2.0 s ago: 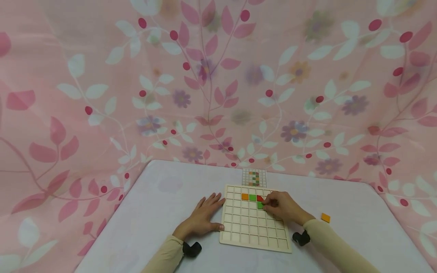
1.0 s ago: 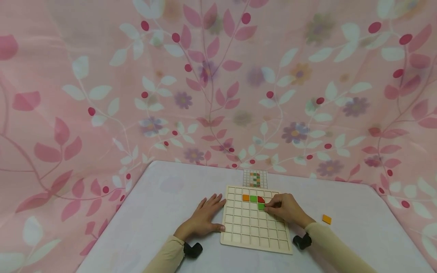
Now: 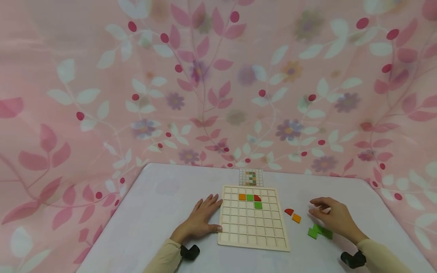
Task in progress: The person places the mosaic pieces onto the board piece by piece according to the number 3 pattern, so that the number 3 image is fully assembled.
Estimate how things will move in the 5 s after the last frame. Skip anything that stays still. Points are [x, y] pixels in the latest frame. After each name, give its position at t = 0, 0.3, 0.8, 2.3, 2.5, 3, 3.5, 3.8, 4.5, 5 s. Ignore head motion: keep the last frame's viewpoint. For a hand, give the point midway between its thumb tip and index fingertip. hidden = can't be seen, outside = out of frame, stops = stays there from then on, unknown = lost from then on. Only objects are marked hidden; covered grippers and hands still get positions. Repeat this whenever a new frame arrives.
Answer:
orange square tile: [322, 215] [322, 215] [322, 215] [314, 214] [309, 213] [294, 210] [281, 208] [274, 207] [262, 212] [260, 214]
right hand: [309, 208] [324, 214] [325, 218] [317, 217] [312, 216] [295, 212] [283, 210] [276, 209] [263, 214] [261, 217]

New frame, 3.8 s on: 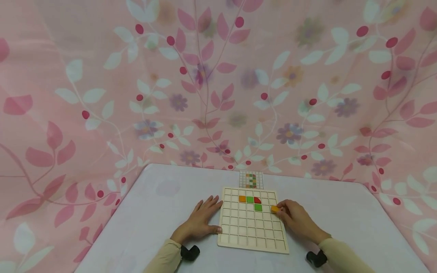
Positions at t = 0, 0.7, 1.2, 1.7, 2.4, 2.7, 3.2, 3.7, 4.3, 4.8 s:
orange square tile: [274, 209] [262, 214] stops
right hand: [276, 211] [264, 216] [261, 218] [261, 219] [260, 218] [260, 218] [261, 218] [261, 216] [278, 213] [300, 217]

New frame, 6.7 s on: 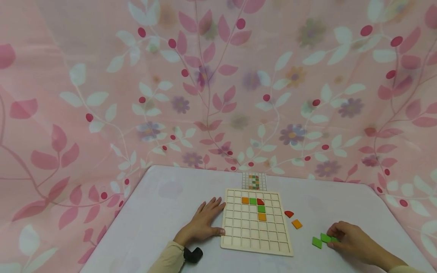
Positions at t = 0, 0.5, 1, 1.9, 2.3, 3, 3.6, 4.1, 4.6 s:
green square tile: [326, 238] [315, 227] [298, 222] [271, 215] [260, 215] [255, 217] stops
right hand: [328, 242] [316, 232] [299, 226] [272, 217] [262, 218] [256, 221] stops

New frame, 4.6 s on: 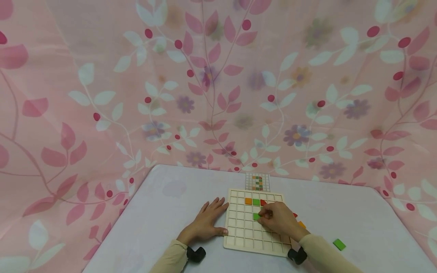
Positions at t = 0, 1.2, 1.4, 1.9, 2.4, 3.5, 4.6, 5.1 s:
green square tile: [321, 245] [321, 245] [321, 245] [321, 245] [321, 245] [308, 235] [279, 225] [271, 225]
right hand: [258, 220] [289, 222] [302, 224] [326, 237] [323, 249] [311, 239] [281, 227] [273, 226]

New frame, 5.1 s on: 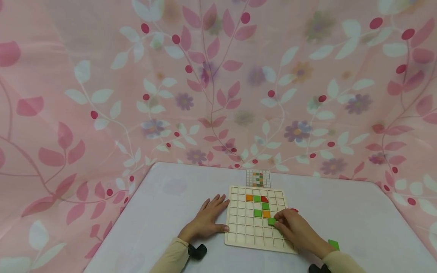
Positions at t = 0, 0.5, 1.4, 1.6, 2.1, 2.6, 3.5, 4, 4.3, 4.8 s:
right hand: [274, 223] [269, 224] [269, 228] [269, 227] [269, 227] [270, 224] [297, 213] [292, 213] stops

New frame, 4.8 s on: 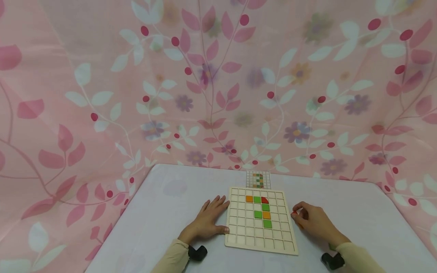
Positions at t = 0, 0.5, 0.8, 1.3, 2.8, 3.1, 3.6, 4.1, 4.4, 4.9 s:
red quarter-circle tile: [295, 213] [295, 214] [296, 213] [293, 212] [270, 230] stops
right hand: [292, 214] [294, 216] [295, 215] [293, 214] [269, 233] [268, 235] [266, 239] [266, 237] [265, 235] [284, 232]

